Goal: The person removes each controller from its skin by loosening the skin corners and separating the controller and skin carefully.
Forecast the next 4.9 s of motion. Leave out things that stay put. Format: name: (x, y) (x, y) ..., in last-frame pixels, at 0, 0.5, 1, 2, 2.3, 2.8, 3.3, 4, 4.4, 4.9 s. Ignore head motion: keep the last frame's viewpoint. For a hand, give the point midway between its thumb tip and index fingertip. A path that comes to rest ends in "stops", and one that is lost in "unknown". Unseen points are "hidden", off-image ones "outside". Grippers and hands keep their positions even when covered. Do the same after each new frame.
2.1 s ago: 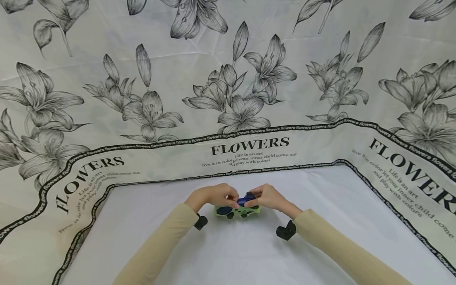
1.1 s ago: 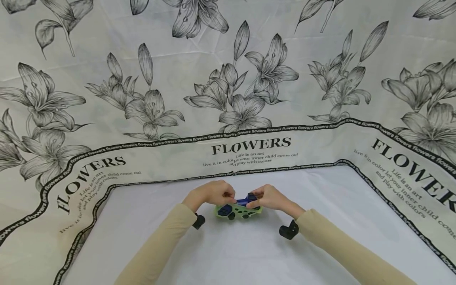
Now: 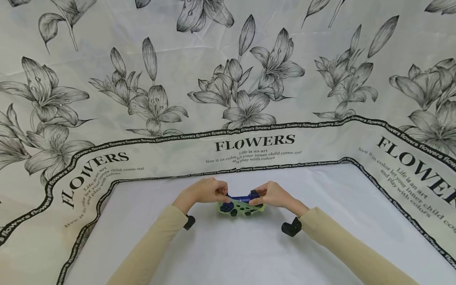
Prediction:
left hand: (235, 199) (231, 202) (230, 204) (222, 209) (220, 211) (223, 211) (222, 214) (223, 209) (223, 206) (224, 204)

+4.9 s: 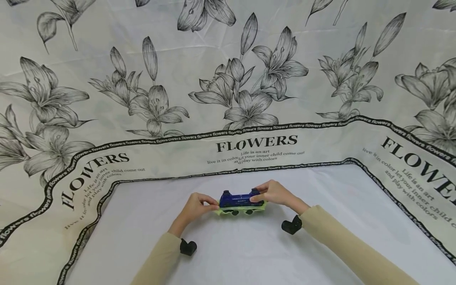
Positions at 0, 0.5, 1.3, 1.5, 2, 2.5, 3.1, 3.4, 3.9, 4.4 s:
left hand: (226, 206) (228, 202) (231, 198) (232, 198) (232, 197) (233, 195) stops

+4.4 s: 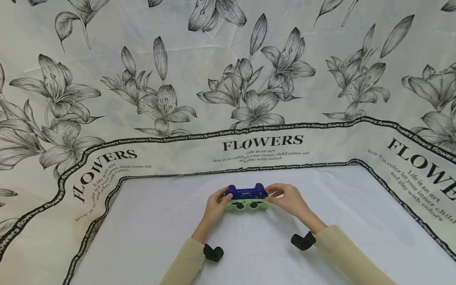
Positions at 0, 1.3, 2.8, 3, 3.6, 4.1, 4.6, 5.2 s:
right hand: (271, 194) (263, 200) (263, 201) (263, 201) (264, 206) stops

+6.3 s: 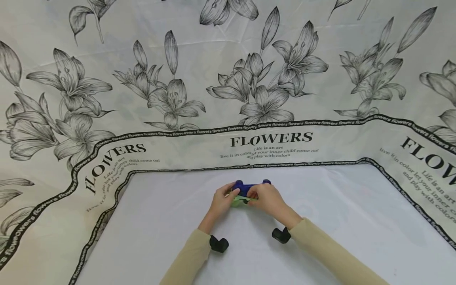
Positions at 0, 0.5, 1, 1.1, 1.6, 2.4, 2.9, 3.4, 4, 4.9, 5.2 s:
light green silicone controller skin: (247, 202) (245, 202) (245, 203) (246, 202) (245, 203) (247, 207) (247, 205) (249, 205) (253, 206) stops
left hand: (245, 185) (245, 185) (245, 186) (245, 186) (245, 187) (245, 186) (245, 187) (245, 189) (244, 192) (240, 192) (240, 194)
right hand: (255, 200) (255, 198) (255, 199) (255, 200) (255, 202) (257, 209) (260, 212) (263, 212) (267, 192) (284, 186) (282, 190)

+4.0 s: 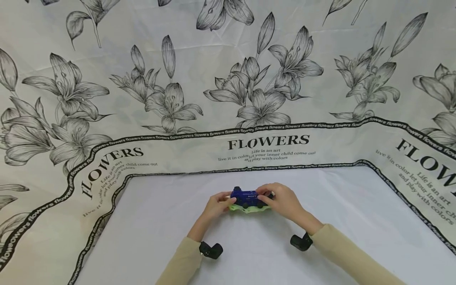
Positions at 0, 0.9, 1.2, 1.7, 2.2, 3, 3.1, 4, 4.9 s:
right hand: (264, 194) (282, 188) (280, 192) (280, 196) (281, 194) (282, 198) stops

